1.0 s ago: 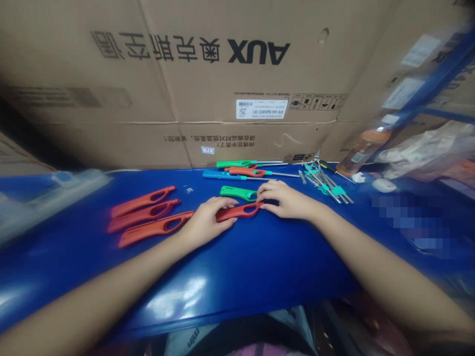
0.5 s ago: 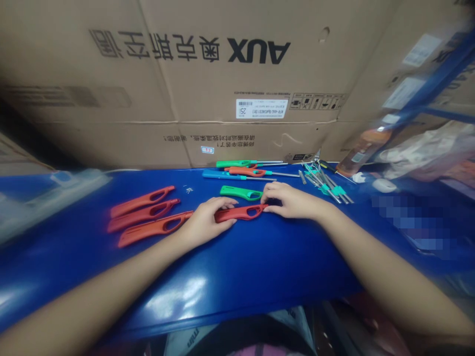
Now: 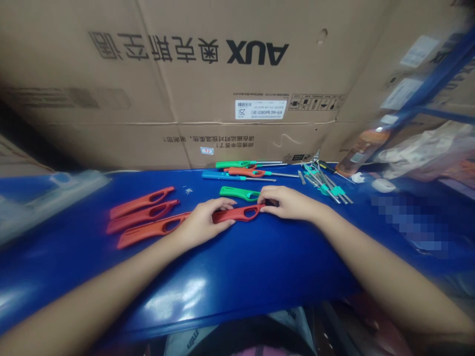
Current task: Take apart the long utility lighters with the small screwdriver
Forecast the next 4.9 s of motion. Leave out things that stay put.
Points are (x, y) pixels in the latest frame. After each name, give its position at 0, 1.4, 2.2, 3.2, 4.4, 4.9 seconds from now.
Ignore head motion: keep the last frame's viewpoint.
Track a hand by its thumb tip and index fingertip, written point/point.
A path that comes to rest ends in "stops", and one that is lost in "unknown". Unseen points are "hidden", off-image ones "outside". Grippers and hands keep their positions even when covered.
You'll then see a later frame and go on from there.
red lighter shell: (239, 214) (239, 215) (173, 167) (167, 172) stops
red lighter shell: (140, 203) (140, 203) (140, 203) (147, 196) (173, 182) (173, 181)
left hand: (234, 220)/(237, 205) (234, 222)/(237, 207) (174, 175)/(170, 162) (145, 201)/(159, 193) (184, 185)/(183, 188) (184, 195)/(184, 190)

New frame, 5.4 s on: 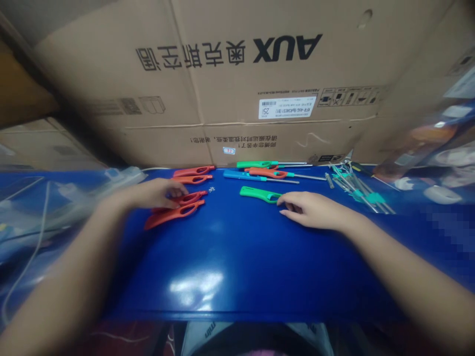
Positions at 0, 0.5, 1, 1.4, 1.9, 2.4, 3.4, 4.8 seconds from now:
red lighter shell: (186, 198) (182, 187) stops
red lighter shell: (173, 214) (181, 204) (180, 197) (172, 197) stops
green utility lighter: (263, 195) (263, 195) (269, 197) (264, 211) (258, 215) (241, 209) (256, 214) (262, 223)
blue utility lighter: (251, 176) (251, 176) (251, 176) (251, 176) (251, 176) (251, 176) (251, 176) (258, 212)
left hand: (177, 204)/(187, 197) (182, 212)/(186, 199) (185, 202)/(194, 190) (258, 223)/(263, 205) (253, 220)/(245, 224) (231, 213)/(220, 221) (247, 216)/(253, 207) (254, 220)/(247, 214)
right hand: (283, 213)/(278, 209) (282, 213)/(278, 209) (290, 202)/(288, 197) (281, 215)/(280, 212) (270, 221)/(281, 225) (286, 212)/(298, 218) (281, 195)/(279, 181) (261, 218)/(263, 214)

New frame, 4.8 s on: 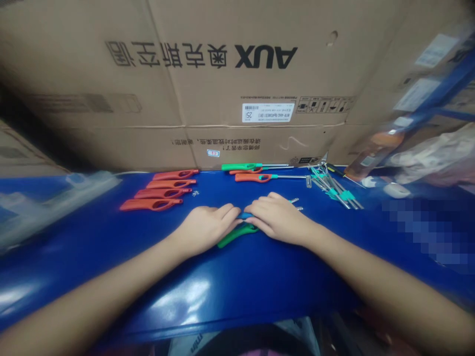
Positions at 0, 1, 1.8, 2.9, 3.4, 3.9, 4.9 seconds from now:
blue utility lighter: (244, 215) (236, 231) (232, 230) (187, 209) (204, 216) (210, 220) (210, 224)
left hand: (240, 223)/(233, 218) (247, 250)/(229, 240) (231, 245)/(223, 247) (201, 226)/(196, 231) (199, 227)/(195, 230) (202, 229)/(199, 232) (208, 235)/(206, 240)
right hand: (247, 221)/(248, 216) (248, 238)/(253, 226) (247, 231)/(257, 226) (275, 192)/(282, 198) (279, 196)/(271, 192) (276, 203)/(266, 200) (273, 207)/(263, 204)

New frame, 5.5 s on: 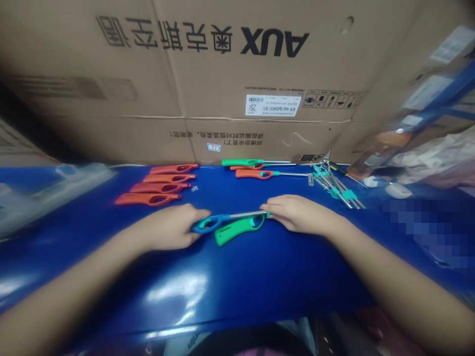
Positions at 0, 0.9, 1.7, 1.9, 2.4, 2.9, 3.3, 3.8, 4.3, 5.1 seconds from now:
blue utility lighter: (209, 223) (208, 222) (217, 211) (222, 210) (232, 214) (236, 213) stops
left hand: (195, 233)/(196, 235) (203, 230)/(198, 232) (224, 216)/(220, 221) (227, 214)/(222, 221) (231, 219)/(223, 226) (231, 219)/(223, 228) (231, 219)/(223, 227) (231, 218)/(221, 226) stops
right hand: (269, 215)/(259, 213) (267, 220)/(257, 217) (264, 203)/(254, 200) (265, 202)/(264, 210) (266, 204)/(269, 214) (264, 204)/(273, 218) (265, 211)/(270, 219) (266, 210)/(271, 215) (269, 211)/(268, 205) (269, 213)/(269, 213)

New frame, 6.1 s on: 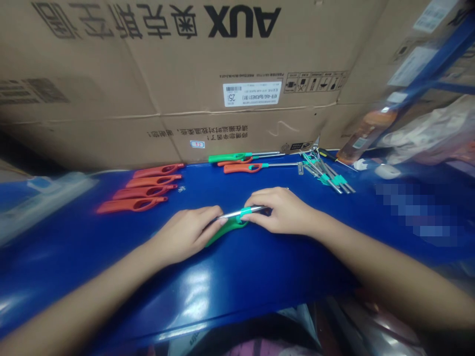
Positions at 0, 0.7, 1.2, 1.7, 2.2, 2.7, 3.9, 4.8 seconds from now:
blue utility lighter: (220, 218) (229, 203) (237, 203) stops
orange utility lighter: (249, 167) (249, 167) (249, 167) (236, 177) (218, 189) (231, 186) stops
green utility lighter: (236, 157) (236, 157) (236, 157) (236, 157) (236, 157) (236, 157) (226, 188) (228, 186)
left hand: (226, 223)/(220, 228) (221, 211)/(221, 199) (230, 234)/(231, 201) (222, 207)/(221, 179) (217, 190)/(212, 195) (232, 196)/(227, 190) (227, 201)/(209, 206) (228, 192)/(219, 199)
right hand: (245, 218)/(246, 216) (249, 203)/(243, 186) (250, 186)/(246, 181) (252, 177)/(250, 173) (266, 178)/(265, 177) (250, 183)/(249, 180) (242, 192)/(247, 190) (242, 191)/(250, 190)

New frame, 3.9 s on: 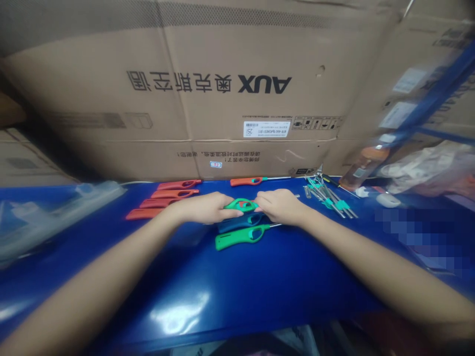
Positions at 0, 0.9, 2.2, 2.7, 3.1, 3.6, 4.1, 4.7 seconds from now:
green utility lighter: (242, 205) (243, 203) (245, 230) (242, 251) (221, 234) (229, 205) (244, 192) (244, 192)
orange utility lighter: (252, 181) (252, 181) (252, 181) (252, 181) (252, 181) (252, 181) (252, 182) (240, 247)
left hand: (243, 216)/(227, 219) (244, 208)/(234, 214) (248, 236)/(247, 241) (241, 249)/(241, 254) (225, 236)/(232, 233) (225, 211)/(228, 208) (243, 193)/(248, 185) (228, 258)/(232, 257)
right hand: (254, 209)/(258, 208) (254, 208)/(260, 208) (254, 237)/(260, 235) (252, 254)/(262, 244) (266, 224)/(271, 231) (264, 192)/(258, 186) (265, 181)/(265, 181) (281, 235)/(291, 243)

